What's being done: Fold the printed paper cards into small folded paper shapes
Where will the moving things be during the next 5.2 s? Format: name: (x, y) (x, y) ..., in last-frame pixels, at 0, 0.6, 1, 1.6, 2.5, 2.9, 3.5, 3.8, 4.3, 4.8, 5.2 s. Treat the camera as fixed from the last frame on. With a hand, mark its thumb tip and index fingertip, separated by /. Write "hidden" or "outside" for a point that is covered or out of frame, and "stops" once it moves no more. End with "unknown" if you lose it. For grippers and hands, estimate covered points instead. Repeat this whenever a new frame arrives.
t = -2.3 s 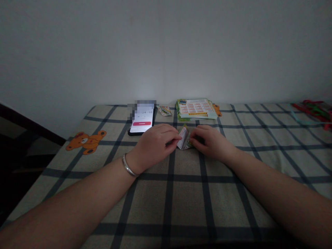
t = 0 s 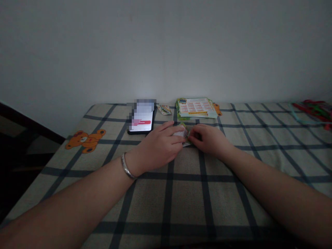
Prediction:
left hand: (180, 149)/(183, 148) (182, 153)/(188, 149) (182, 156)/(189, 147) (178, 153)/(188, 150) (180, 153)/(189, 148) (182, 154)/(187, 148) (181, 154)/(185, 149) (179, 155)/(185, 149) (178, 153)/(187, 148) (177, 153)/(187, 149) (175, 153)/(186, 150)
right hand: (191, 138)/(195, 141) (192, 137)/(195, 139) (195, 141)/(192, 140) (196, 139)/(190, 139) (196, 138)/(189, 138) (198, 142)/(191, 142) (195, 148)/(192, 148) (196, 146)/(194, 146) (202, 141)/(199, 141) (204, 139)/(202, 140) (204, 138)/(203, 138)

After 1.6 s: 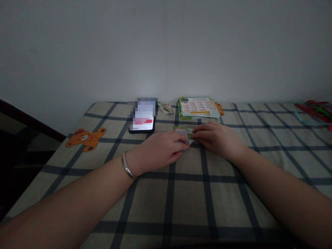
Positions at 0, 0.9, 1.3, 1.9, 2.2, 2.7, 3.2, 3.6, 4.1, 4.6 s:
right hand: (198, 139)/(192, 138) (198, 138)/(191, 138) (201, 141)/(193, 141) (197, 148)/(194, 148) (198, 146)/(196, 146) (204, 141)/(201, 140) (206, 139)/(204, 139) (206, 138)/(205, 138) (201, 138)/(197, 135) (199, 138)/(195, 137)

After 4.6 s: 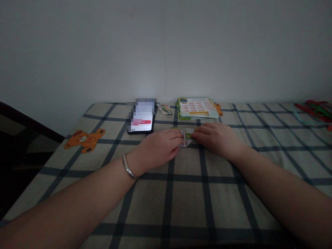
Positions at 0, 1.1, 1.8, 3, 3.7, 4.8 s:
left hand: (179, 148)/(185, 145) (180, 145)/(178, 146) (181, 144)/(179, 143) (179, 138)/(180, 134) (176, 139)/(181, 128) (180, 146)/(184, 139)
right hand: (198, 139)/(194, 138) (196, 141)/(195, 142) (193, 145)/(192, 143) (198, 138)/(197, 136) (197, 134)/(195, 132) (203, 141)/(189, 141)

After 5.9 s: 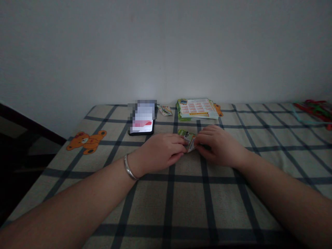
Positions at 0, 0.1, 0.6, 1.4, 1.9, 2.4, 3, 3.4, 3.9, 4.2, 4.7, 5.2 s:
right hand: (197, 148)/(196, 149) (197, 148)/(196, 150) (194, 143)/(200, 145) (194, 138)/(198, 140) (193, 136)/(197, 139) (193, 136)/(198, 140) (197, 141)/(198, 143) (192, 138)/(196, 141) (192, 138)/(194, 139) (192, 137)/(195, 138) (195, 146)/(192, 142) (193, 142)/(189, 141)

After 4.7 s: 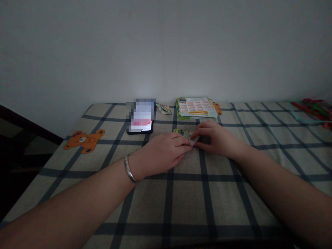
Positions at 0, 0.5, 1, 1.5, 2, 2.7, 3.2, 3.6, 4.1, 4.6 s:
left hand: (184, 156)/(193, 150) (181, 153)/(189, 147) (181, 152)/(189, 147) (183, 153)/(188, 147) (183, 153)/(188, 147) (181, 153)/(187, 147) (178, 153)/(187, 147) (176, 153)/(187, 148) stops
right hand: (195, 144)/(192, 141) (193, 140)/(188, 139) (193, 141)/(188, 140) (194, 144)/(191, 145) (196, 145)/(190, 145) (197, 144)/(194, 144) (201, 139)/(194, 141) (203, 136)/(198, 137) (201, 140)/(197, 138) (197, 146)/(193, 147)

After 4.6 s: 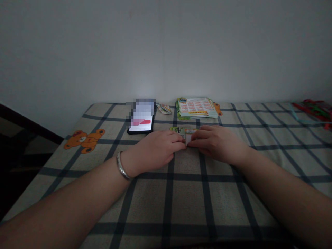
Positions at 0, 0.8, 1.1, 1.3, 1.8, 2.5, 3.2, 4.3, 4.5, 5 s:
left hand: (174, 151)/(186, 149) (172, 150)/(185, 147) (172, 147)/(183, 144) (174, 145)/(182, 142) (175, 147)/(183, 145) (172, 145)/(175, 137) (181, 148)/(181, 137) (185, 154)/(182, 142) (185, 153)/(180, 141) (183, 148)/(177, 138)
right hand: (197, 146)/(193, 147) (204, 137)/(198, 137) unknown

